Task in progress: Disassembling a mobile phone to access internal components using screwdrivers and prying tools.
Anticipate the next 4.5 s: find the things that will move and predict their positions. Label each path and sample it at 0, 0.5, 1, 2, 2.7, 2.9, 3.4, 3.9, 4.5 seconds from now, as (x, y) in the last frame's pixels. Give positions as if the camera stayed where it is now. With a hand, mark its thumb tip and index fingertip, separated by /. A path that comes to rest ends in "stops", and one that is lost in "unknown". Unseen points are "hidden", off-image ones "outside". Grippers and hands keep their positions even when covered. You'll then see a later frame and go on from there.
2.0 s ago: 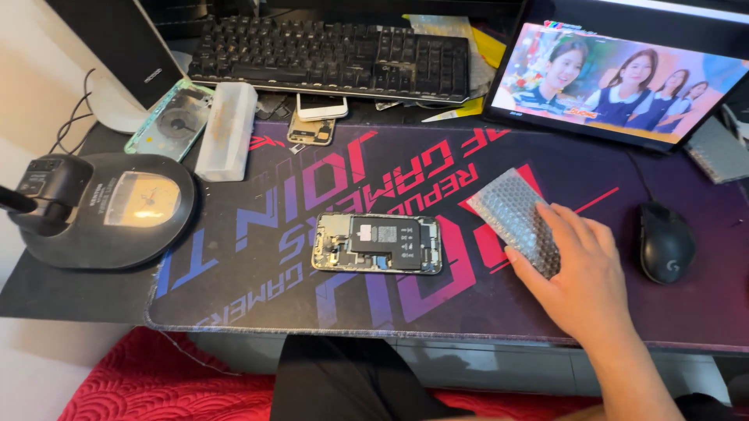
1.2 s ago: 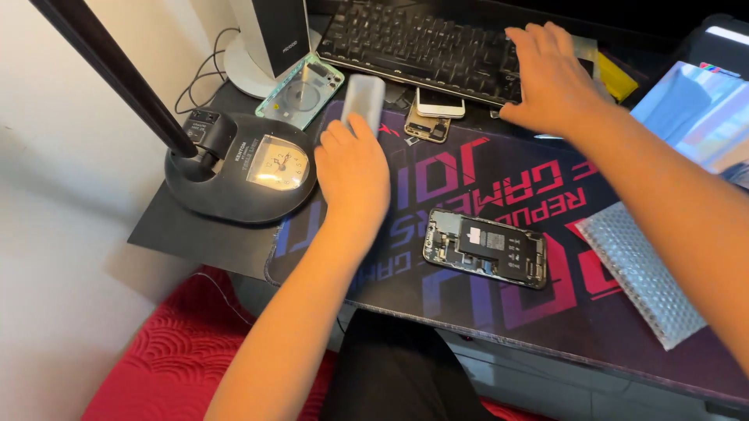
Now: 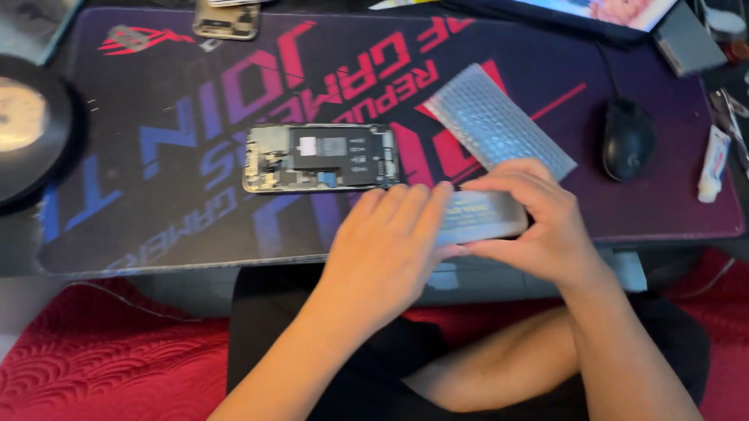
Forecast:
translucent plastic tool case: (462, 219) (474, 217) (470, 213) (210, 70) (223, 63) (201, 47) (174, 18) outside outside
left hand: (463, 242)/(443, 180) (465, 212)/(433, 194) (478, 166)/(441, 131) (178, 79)/(162, 52) (171, 62)/(168, 23) (151, 48)/(146, 5) (128, 34)/outside (91, 2)/outside outside
right hand: (468, 251)/(472, 187) (459, 264)/(474, 172) (459, 259)/(537, 161) (311, 109)/(317, 99) (456, 178)/(464, 157) (454, 174)/(464, 156) (455, 175)/(466, 158) (454, 172)/(465, 155) (461, 175)/(462, 158)

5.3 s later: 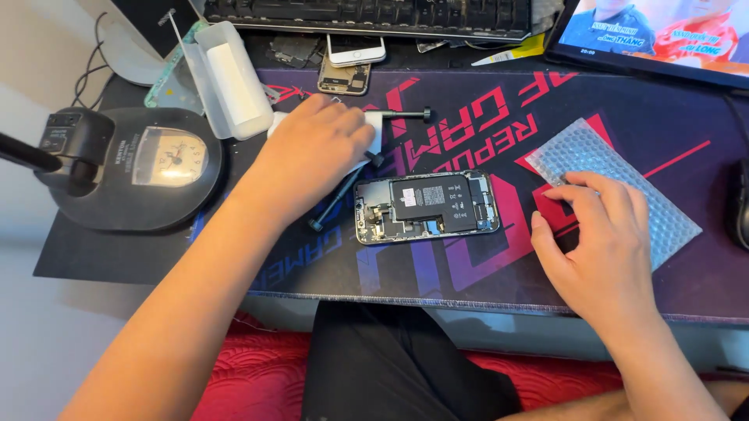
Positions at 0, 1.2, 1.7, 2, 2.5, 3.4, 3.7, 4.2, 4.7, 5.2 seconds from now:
bubble wrap pouch: (614, 193) (614, 193) (614, 193) (614, 193) (614, 193) (614, 193) (614, 193) (643, 178) (665, 161) outside
opened phone with exposed battery: (426, 207) (426, 207) (426, 207) (431, 211) (439, 227) (483, 241) (491, 224) (557, 244) (568, 215) (675, 165)
white cleaning cloth: (334, 129) (235, 78) stops
gray precision screwdriver: (400, 115) (400, 115) (400, 115) (400, 115) (392, 112) (374, 82) (441, 291) (427, 263) (536, 256) outside
dark precision screwdriver: (337, 196) (337, 196) (337, 196) (341, 194) (307, 142) stops
dark precision screwdriver: hidden (335, 131) (299, 122) (284, 122) stops
metal tweezers: (317, 119) (317, 119) (283, 129) (267, 118) stops
left hand: (361, 149)/(360, 133) (308, 159)/(276, 154) (288, 166)/(269, 175) (327, 222)/(303, 218) (384, 149)/(376, 104) (382, 95)/(358, 92) (437, 281)/(454, 273) (432, 297)/(424, 283) (590, 301)/(508, 218) outside
right hand: (539, 221)/(550, 194) (538, 220)/(559, 184) (516, 230)/(544, 186) (452, 255)/(478, 166) (480, 279)/(502, 189) (524, 294)/(555, 216) (515, 268)/(563, 220) (650, 226)/(724, 165) (633, 199)/(746, 133) outside

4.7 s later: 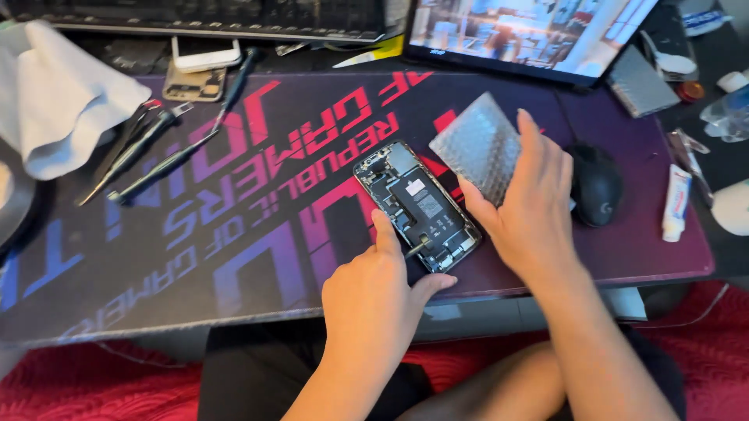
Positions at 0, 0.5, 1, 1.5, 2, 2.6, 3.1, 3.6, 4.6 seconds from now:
bubble wrap pouch: (486, 150) (608, 296) (535, 304) (504, 306) (403, 342) (413, 320) (549, 78) (541, 111) (541, 111)
opened phone with exposed battery: (417, 206) (470, 129) stops
gray precision screwdriver: (415, 248) (509, 418) (517, 392) (503, 413) outside outside (144, 378) (302, 351) (279, 318)
black smartphone: hidden (637, 322) (551, 341) (504, 354) (341, 407) (313, 387) (248, 284) (312, 272) (304, 262)
left hand: (448, 280)/(372, 216) (556, 353)/(544, 343) (530, 364)/(529, 330) (478, 385)/(458, 383) outside outside (198, 340)/(223, 321) (332, 340)/(339, 351) (308, 330)/(238, 277)
right hand: (470, 185)/(524, 121) (571, 271)/(634, 246) (484, 266)/(573, 273) (491, 267)/(507, 258) (406, 289)/(425, 276) (430, 332)/(444, 284) (536, 150)/(614, 91) (495, 211)/(522, 181) (474, 214)/(496, 184)

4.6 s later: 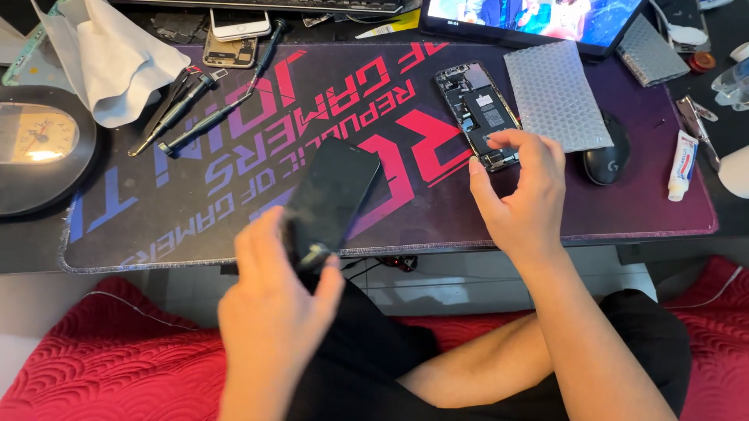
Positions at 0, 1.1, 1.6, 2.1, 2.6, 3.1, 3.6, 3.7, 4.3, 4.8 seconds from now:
translucent plastic tool case: (60, 58) (60, 58) (60, 58) (60, 58) (60, 58) (30, 65) (26, 51) (40, 56) (121, 89) (112, 79)
white cleaning cloth: (123, 64) (123, 64) (123, 64) (69, 44) (229, 150) (295, 80) stops
gray precision screwdriver: (307, 260) (366, 244) (215, 179) (296, 129) stops
black smartphone: (330, 205) (397, 220) (468, 154) (464, 157) (464, 156) (460, 159) (459, 163) (456, 166) (466, 171) (463, 169)
left hand: (332, 265)/(276, 212) (409, 277)/(356, 230) (231, 186)/(185, 176) (47, 42)/(34, 45) (252, 187)/(238, 175) (174, 82)/(137, 67) (143, 81)/(116, 67) (155, 87)/(110, 64) (151, 89)/(125, 69) (136, 66)/(127, 51)
right hand: (477, 169)/(495, 140) (446, 170)/(375, 181) (503, 126)/(453, 111) (492, 127)/(445, 127) (497, 121)/(447, 112) (489, 126)/(444, 115) (488, 130)/(437, 126) (493, 133)/(431, 139) stops

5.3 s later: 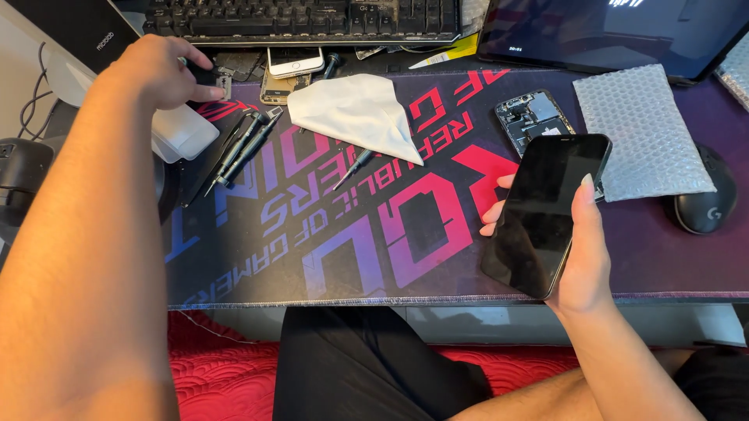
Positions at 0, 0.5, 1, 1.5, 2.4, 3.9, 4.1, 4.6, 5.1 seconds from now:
black smartphone: (545, 215) (547, 215) (548, 313) (578, 394) (533, 357) outside outside outside outside
razor blade: (224, 85) (227, 80) (312, 158) outside (605, 417) (473, 402) (443, 404) outside outside
left hand: (220, 99)/(205, 70) (230, 84)/(215, 69) (378, 231)/(374, 199) outside/(586, 411) outside/(588, 395) (463, 417)/(467, 417) outside/(429, 416) outside outside
right hand: (594, 181)/(510, 180) (600, 180)/(513, 174) (619, 266)/(510, 215) (632, 384)/(560, 358) (583, 389)/(547, 378) outside outside (525, 393)/(440, 373) (511, 389)/outside

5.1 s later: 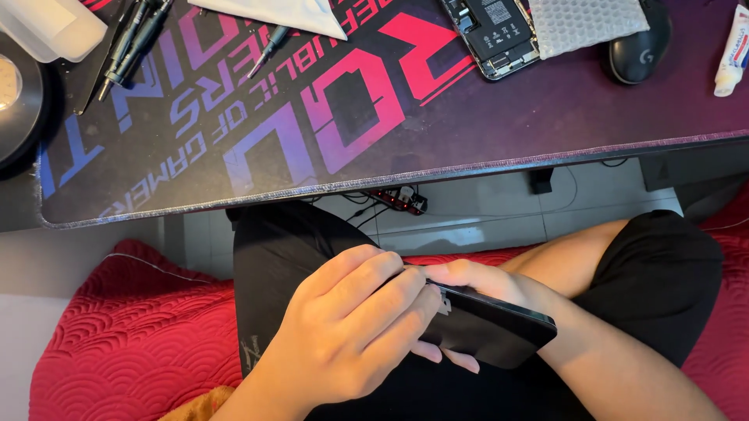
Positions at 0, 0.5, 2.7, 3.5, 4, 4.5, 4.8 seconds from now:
black smartphone: (480, 323) (481, 320) (481, 334) (472, 326) (479, 317) (456, 310) (448, 304)
razor blade: (442, 304) (441, 297) (485, 323) (454, 303) (426, 290) (397, 277) (349, 260)
left hand: (450, 322)/(436, 290) (437, 307)/(432, 284) (470, 351)/(482, 316) (443, 316)/(459, 295) (447, 308)/(450, 283) (388, 281)/(394, 269) (338, 261)/(334, 249)
right hand: (444, 264)/(409, 303) (433, 262)/(424, 315) (419, 307)/(385, 311) (422, 300)/(413, 315) (417, 255)/(397, 291) (414, 250)/(396, 312) (431, 266)/(370, 263)

